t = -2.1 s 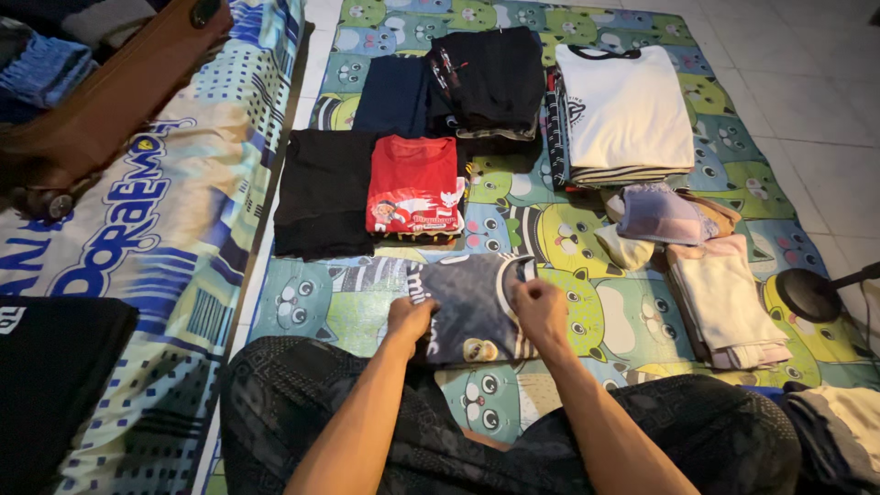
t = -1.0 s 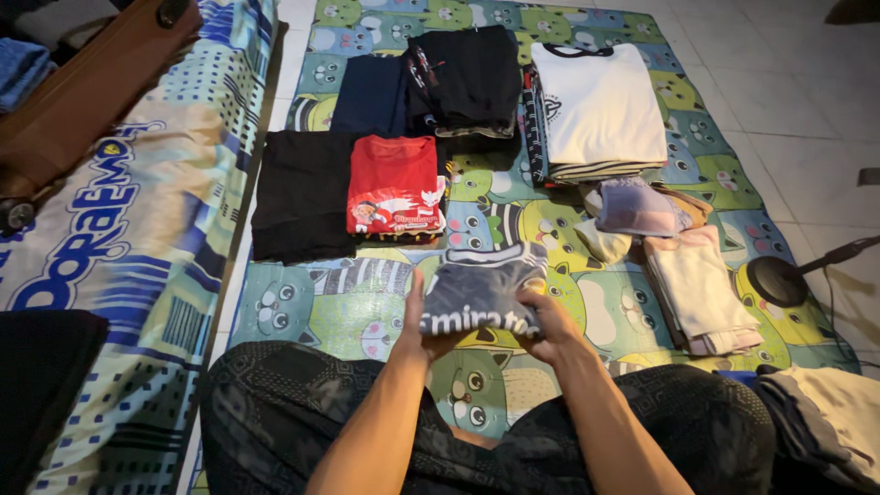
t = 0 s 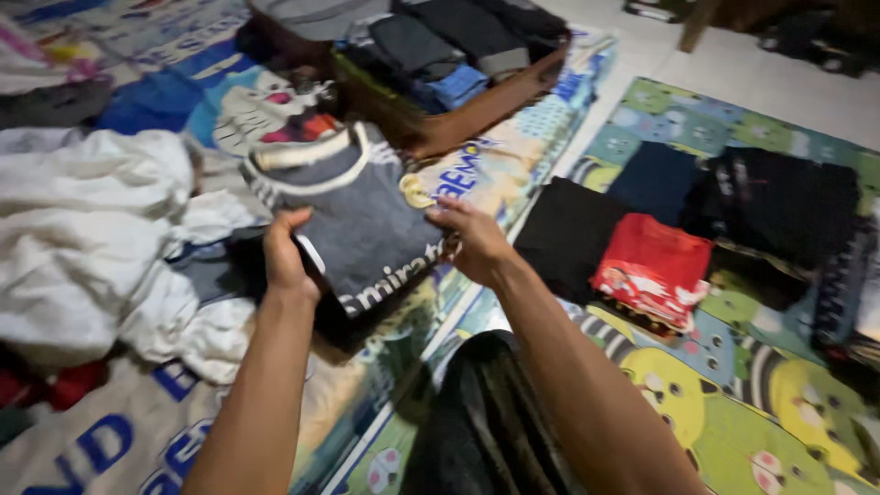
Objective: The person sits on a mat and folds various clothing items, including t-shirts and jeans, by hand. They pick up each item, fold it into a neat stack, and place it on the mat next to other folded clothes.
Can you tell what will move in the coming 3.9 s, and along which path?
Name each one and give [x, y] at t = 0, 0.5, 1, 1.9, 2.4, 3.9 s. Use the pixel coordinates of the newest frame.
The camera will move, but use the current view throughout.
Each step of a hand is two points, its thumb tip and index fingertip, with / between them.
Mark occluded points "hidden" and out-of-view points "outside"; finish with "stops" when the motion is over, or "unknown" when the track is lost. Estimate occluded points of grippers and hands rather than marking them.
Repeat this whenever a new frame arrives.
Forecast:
gray Emirates jersey: [355, 220] [332, 257] [338, 257] [320, 263] stops
bright red printed t-shirt: [655, 268] [655, 268] [655, 268] [655, 268] [655, 268] [490, 219]
left hand: [304, 211]/[325, 196] [289, 257]/[278, 263] [329, 223]/[323, 192] [476, 217]/[437, 170] [582, 270]/[552, 258] [435, 183]/[473, 167]
right hand: [433, 214]/[431, 200] [409, 255]/[421, 230] [332, 262]/[339, 217] [503, 282]/[516, 266] [638, 292]/[642, 282] [566, 239]/[536, 247]

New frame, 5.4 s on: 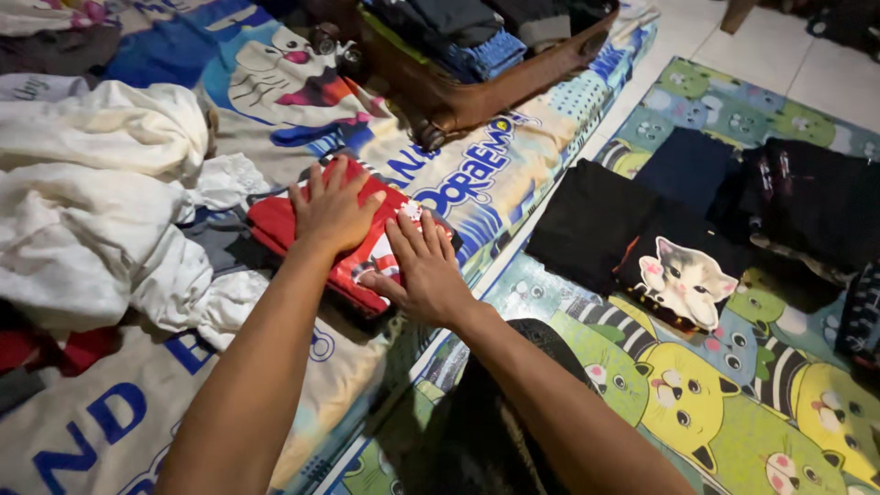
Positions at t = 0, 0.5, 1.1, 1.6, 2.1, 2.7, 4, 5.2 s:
bright red printed t-shirt: [351, 237] [326, 232] stops
black t-shirt with kitten print: [683, 271] [683, 271] [683, 271] [689, 249] [607, 255] [471, 162] [354, 231] [369, 234]
left hand: [382, 200]/[364, 173] [493, 208]/[470, 164] [600, 279]/[583, 264] [605, 262]/[593, 269] [586, 198]/[650, 243] [386, 111]/[436, 95] [327, 177]/[292, 139] [360, 190]/[329, 155]
right hand: [364, 281]/[392, 220] [490, 262]/[502, 241] [656, 291]/[669, 272] [679, 270]/[679, 268] [645, 281]/[640, 269] [551, 193]/[540, 208] [439, 238]/[465, 208] [433, 259]/[470, 221]

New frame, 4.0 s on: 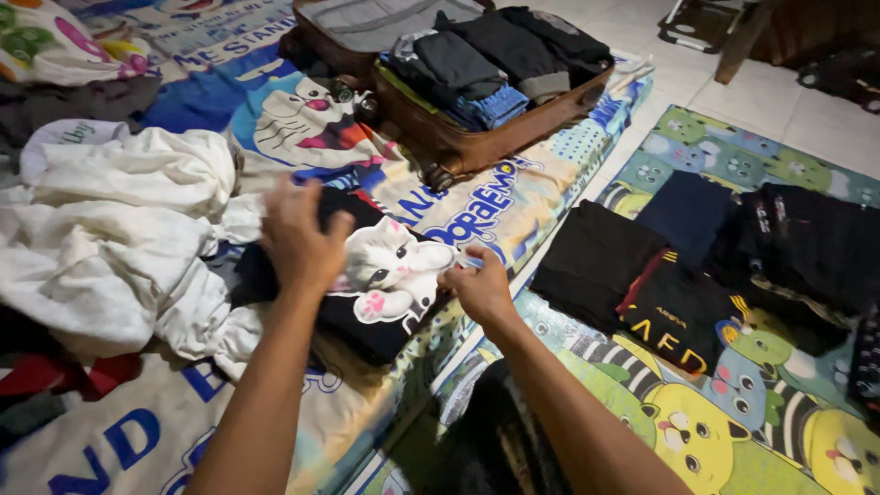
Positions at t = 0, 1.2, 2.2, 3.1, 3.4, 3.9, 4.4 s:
black jersey with gold lettering: [681, 313] [681, 313] [681, 313] [624, 305] [604, 254] [370, 210] [362, 268]
left hand: [342, 220]/[312, 186] [371, 231]/[343, 200] [614, 310]/[596, 317] [567, 278]/[633, 280] [525, 211]/[590, 193] [257, 193]/[282, 161] [272, 231]/[291, 220]
right hand: [443, 275]/[467, 248] [437, 295]/[472, 259] [645, 343]/[656, 316] [673, 340]/[662, 326] [657, 301]/[630, 308] [457, 234]/[461, 248] [440, 278]/[442, 268]

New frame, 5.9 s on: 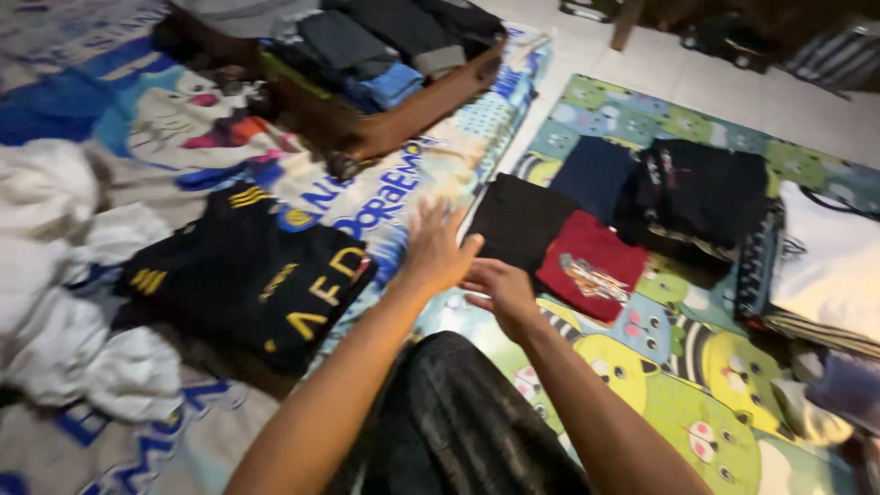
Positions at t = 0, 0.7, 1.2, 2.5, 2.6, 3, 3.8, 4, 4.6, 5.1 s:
maroon printed t-shirt: [591, 267] [591, 267] [596, 256] [530, 233] [468, 215] [253, 239] [280, 262] [260, 259] [274, 267] [274, 267]
left hand: [477, 242]/[459, 206] [528, 287]/[506, 274] [532, 286]/[516, 281] [449, 193]/[490, 184] [375, 171]/[408, 157] [124, 218]/[147, 199] [240, 199]/[198, 165] [297, 231]/[262, 194] [298, 241]/[264, 203] [363, 234]/[329, 201]
right hand: [477, 267]/[467, 265] [599, 283]/[591, 288] [598, 275]/[597, 278] [560, 264]/[541, 249] [502, 246]/[482, 237] [311, 261]/[312, 251] [317, 262]/[347, 204] [296, 284]/[306, 237] [334, 288]/[338, 260] [483, 272]/[488, 251]

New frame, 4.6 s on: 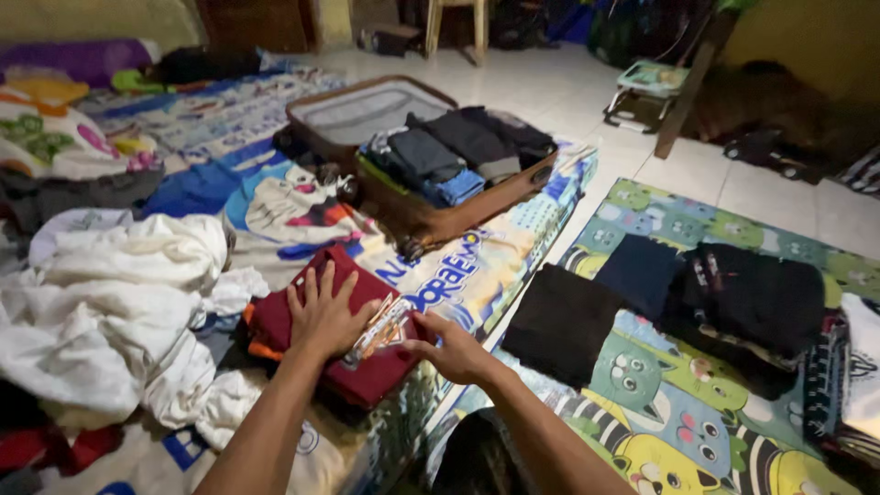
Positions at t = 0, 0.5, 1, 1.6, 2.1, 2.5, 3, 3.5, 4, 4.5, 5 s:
black shorts with red and white print: [753, 296] [753, 296] [753, 296] [753, 296] [753, 296] [753, 296] [753, 296] [751, 278] [750, 279] [752, 307] [757, 353]
stack of folded blue jeans and dark trousers: hidden hidden hidden hidden hidden hidden hidden hidden [736, 340] [714, 371] [739, 294]
left hand: [376, 305]/[351, 271] [430, 303]/[403, 273] [604, 458]/[585, 408] [617, 475]/[598, 437] [615, 459]/[602, 425] [617, 426]/[606, 404] [633, 384]/[631, 371] [631, 374]/[629, 365] [636, 356]/[614, 358] [638, 368]/[617, 355] [620, 386]/[617, 373]
right hand: [406, 348]/[408, 325] [537, 346]/[540, 328] outside/[783, 484] outside outside outside/[757, 487] [724, 354]/[708, 359] [721, 326]/[710, 321] [727, 327]/[716, 323] [729, 362]/[728, 360] [749, 411]/[737, 416]

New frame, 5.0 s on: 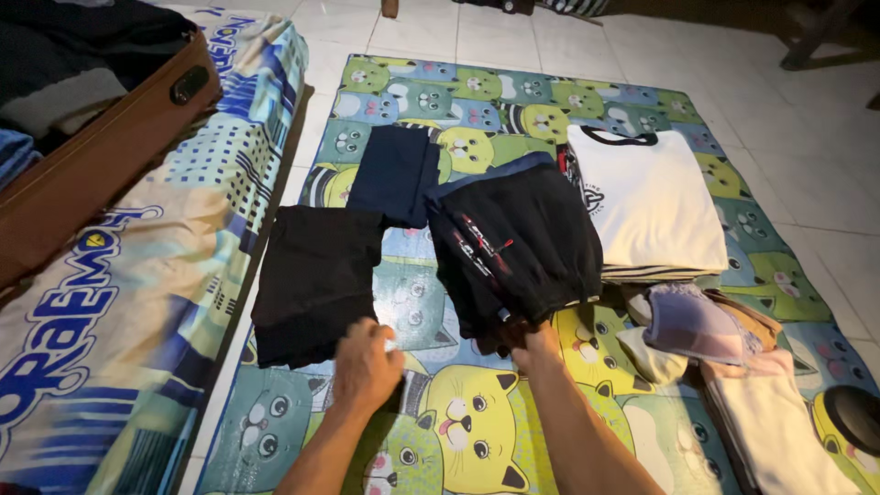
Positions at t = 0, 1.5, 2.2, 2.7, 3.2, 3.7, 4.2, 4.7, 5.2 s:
black shorts with red and white print: [520, 245] [542, 272] [527, 281] [553, 259] [493, 407] [477, 456] [440, 465] [422, 407] [437, 388]
stack of folded blue jeans and dark trousers: [495, 179] [508, 199] [543, 279] [543, 279] [543, 279] [543, 279] [543, 279] [514, 237] [520, 216]
plain black folded garment: [318, 283] [331, 325] [317, 330] stops
left hand: [396, 350]/[390, 334] [370, 392]/[342, 352] [378, 378]/[343, 337] [382, 364]/[359, 329] [450, 331]/[492, 322] [415, 365]/[462, 347] [378, 369]/[422, 357] [361, 349]/[408, 337] [375, 344]/[425, 332]
right hand: [529, 297]/[522, 305] [563, 340]/[553, 350] [452, 272]/[508, 218] [522, 241]/[520, 235] [501, 424]/[494, 373] [563, 396]/[522, 392] [532, 372]/[571, 350] [491, 285]/[508, 296] [517, 331]/[504, 342]

